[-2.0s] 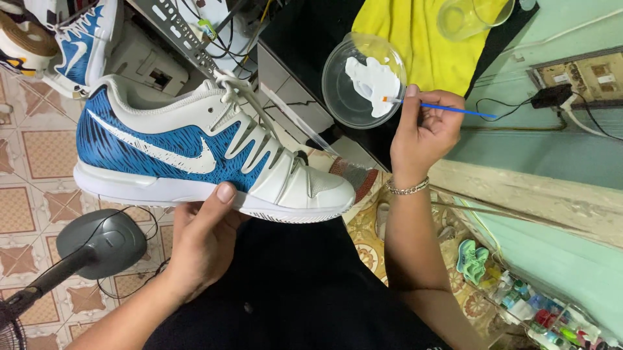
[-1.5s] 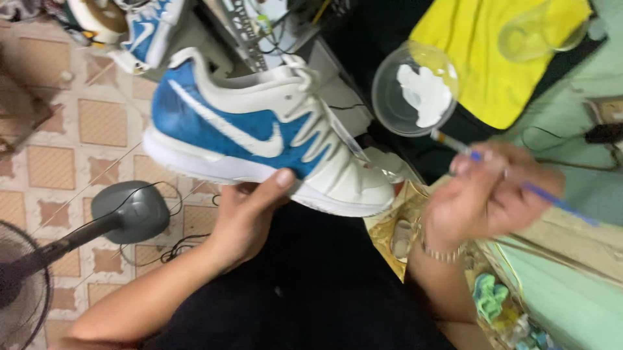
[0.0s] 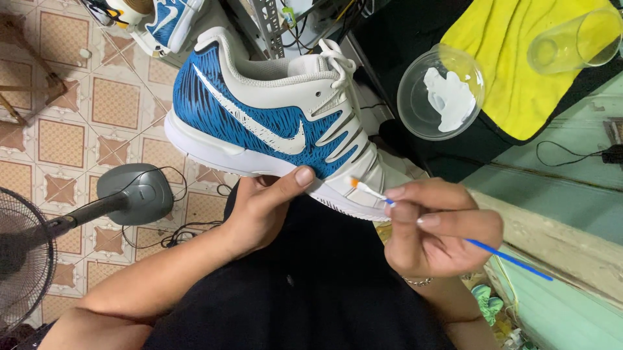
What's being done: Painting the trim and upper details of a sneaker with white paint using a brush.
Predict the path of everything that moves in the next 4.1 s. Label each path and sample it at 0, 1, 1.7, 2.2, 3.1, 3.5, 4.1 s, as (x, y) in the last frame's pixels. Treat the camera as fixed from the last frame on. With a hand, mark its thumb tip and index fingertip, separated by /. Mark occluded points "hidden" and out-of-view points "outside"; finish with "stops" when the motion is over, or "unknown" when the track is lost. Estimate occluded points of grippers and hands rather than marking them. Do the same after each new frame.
blue-handled paintbrush: (452, 231) (468, 219) (474, 211) (472, 217) (455, 227) (451, 232) (451, 235)
right hand: (408, 197)/(451, 209) (432, 184)/(469, 199) (438, 176)/(469, 196) (430, 181)/(464, 199) (417, 193)/(453, 209) (406, 195)/(447, 212) (393, 199)/(435, 210)

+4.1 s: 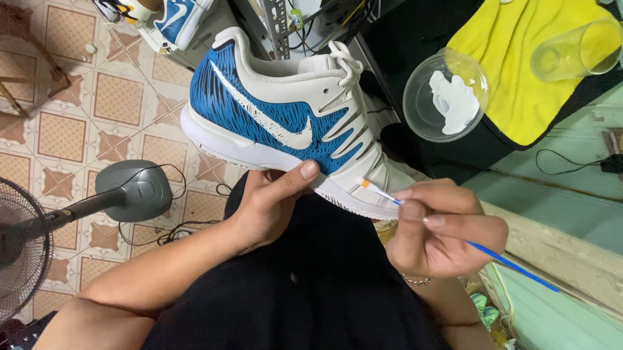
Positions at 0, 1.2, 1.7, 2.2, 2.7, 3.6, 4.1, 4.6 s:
white and blue sneaker: (294, 127) (299, 129) (301, 130) (299, 121) (292, 118) (294, 115) (292, 113) (288, 116)
blue-handled paintbrush: (458, 235) (542, 139) (530, 135) (524, 208) (455, 235) (473, 228) (470, 230) (472, 233)
left hand: (308, 167)/(319, 137) (299, 154)/(317, 146) (301, 154)/(319, 146) (314, 152)/(322, 129) (310, 155)/(314, 129) (311, 153)/(319, 129) (311, 152)/(314, 124) (306, 154)/(314, 130)
right hand: (400, 199)/(442, 211) (522, 111)/(536, 126) (509, 113)/(524, 122) (505, 182)/(527, 195) (423, 204)/(452, 219) (434, 192)/(465, 210) (432, 200)/(467, 218) (425, 193)/(458, 208)

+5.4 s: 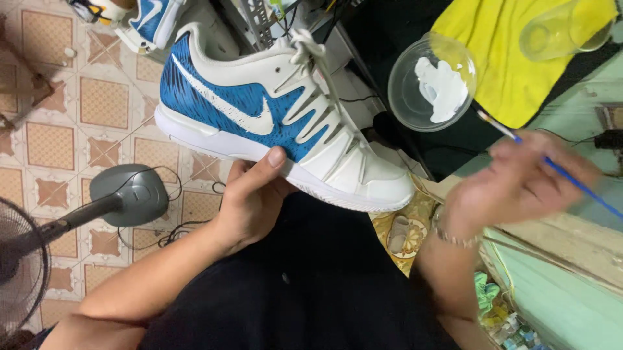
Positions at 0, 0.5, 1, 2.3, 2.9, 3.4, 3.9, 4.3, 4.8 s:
blue-handled paintbrush: (550, 163) (509, 119) (518, 126) (448, 224) (430, 259) (419, 259) (446, 237) (459, 230) (460, 232)
left hand: (274, 152)/(296, 137) (269, 152)/(290, 131) (273, 152)/(293, 139) (286, 162)/(295, 129) (286, 159)/(292, 125) (286, 160)/(295, 131) (282, 160)/(288, 125) (281, 162)/(286, 125) (280, 172)/(286, 130)
right hand: (536, 137)/(552, 150) (485, 97)/(499, 107) (491, 102)/(507, 110) (401, 194)/(438, 205) (378, 213)/(418, 230) (370, 219)/(408, 235) (396, 207)/(437, 218) (412, 197)/(446, 211) (407, 206)/(444, 212)

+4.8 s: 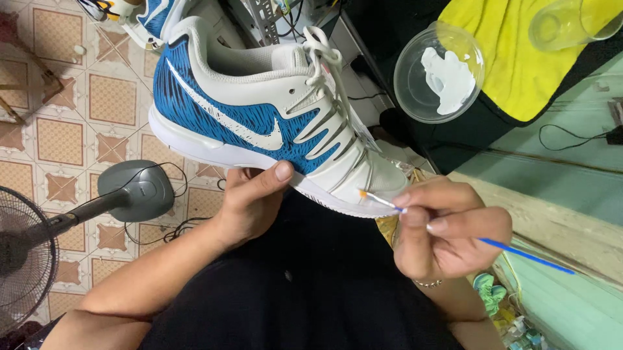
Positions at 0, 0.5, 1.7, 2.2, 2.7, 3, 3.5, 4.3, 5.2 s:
blue-handled paintbrush: (465, 233) (475, 226) (476, 216) (480, 217) (463, 231) (456, 241) (450, 243) (449, 237) (453, 241)
left hand: (283, 169)/(289, 126) (284, 173)/(293, 130) (285, 174)/(293, 130) (282, 172)/(290, 127) (283, 168)/(291, 124) (285, 164)/(292, 124) (288, 158)/(297, 130) stops
right hand: (411, 206)/(449, 213) (432, 195)/(465, 207) (435, 185)/(469, 203) (442, 187)/(472, 204) (413, 196)/(455, 211) (403, 204)/(444, 219) (400, 205)/(439, 219) (398, 203)/(434, 217) (401, 205)/(441, 219)

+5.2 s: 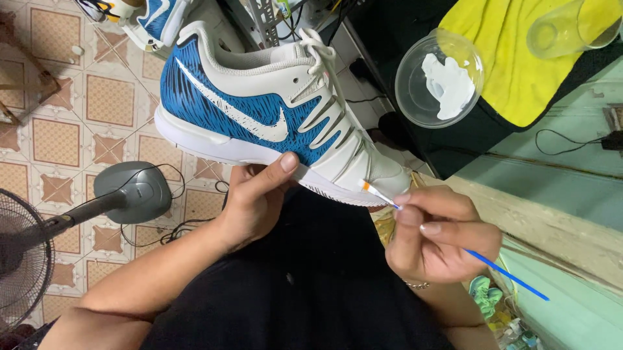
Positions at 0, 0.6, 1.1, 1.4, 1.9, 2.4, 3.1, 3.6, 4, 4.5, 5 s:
blue-handled paintbrush: (455, 242) (468, 232) (485, 242) (466, 235) (465, 240) (468, 240) (470, 232) (473, 241) (467, 248) (463, 252) (461, 252)
left hand: (288, 159)/(294, 124) (287, 162)/(293, 126) (284, 154)/(294, 124) (279, 148)/(299, 123) (279, 149)/(294, 116) (279, 150)/(294, 119) (278, 150)/(295, 120) (278, 151)/(293, 118) stops
right hand: (403, 206)/(443, 220) (424, 194)/(457, 212) (451, 209)/(480, 224) (424, 207)/(458, 218) (424, 206)/(460, 224) (428, 206)/(462, 224) (430, 204)/(465, 215) (434, 210)/(471, 224) (426, 216)/(462, 230) (416, 211)/(458, 229) (412, 210)/(457, 230)

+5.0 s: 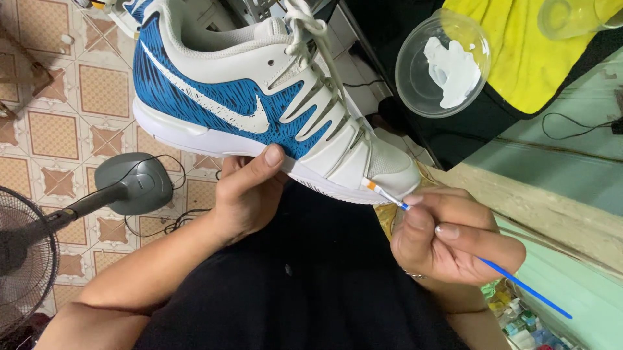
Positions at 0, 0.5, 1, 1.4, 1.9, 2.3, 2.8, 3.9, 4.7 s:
white and blue sneaker: (264, 105) (262, 103) (263, 104) (266, 105) (264, 104) (265, 104) (267, 104) (263, 107) (242, 102)
blue-handled paintbrush: (468, 249) (478, 252) (473, 247) (476, 240) (465, 233) (466, 237) (466, 241) (481, 249) (492, 243)
left hand: (272, 149)/(284, 108) (271, 149)/(286, 111) (272, 150)/(287, 110) (273, 149)/(286, 114) (271, 145)/(288, 113) (271, 144)/(289, 115) (274, 145)/(290, 112) (270, 146)/(284, 108) (251, 135)/(267, 111)
right hand: (415, 204)/(463, 225) (433, 206)/(474, 227) (422, 205)/(464, 224) (430, 204)/(469, 220) (409, 201)/(458, 215) (407, 206)/(455, 218) (408, 208)/(454, 220) (429, 210)/(473, 229) (457, 209)/(489, 226)

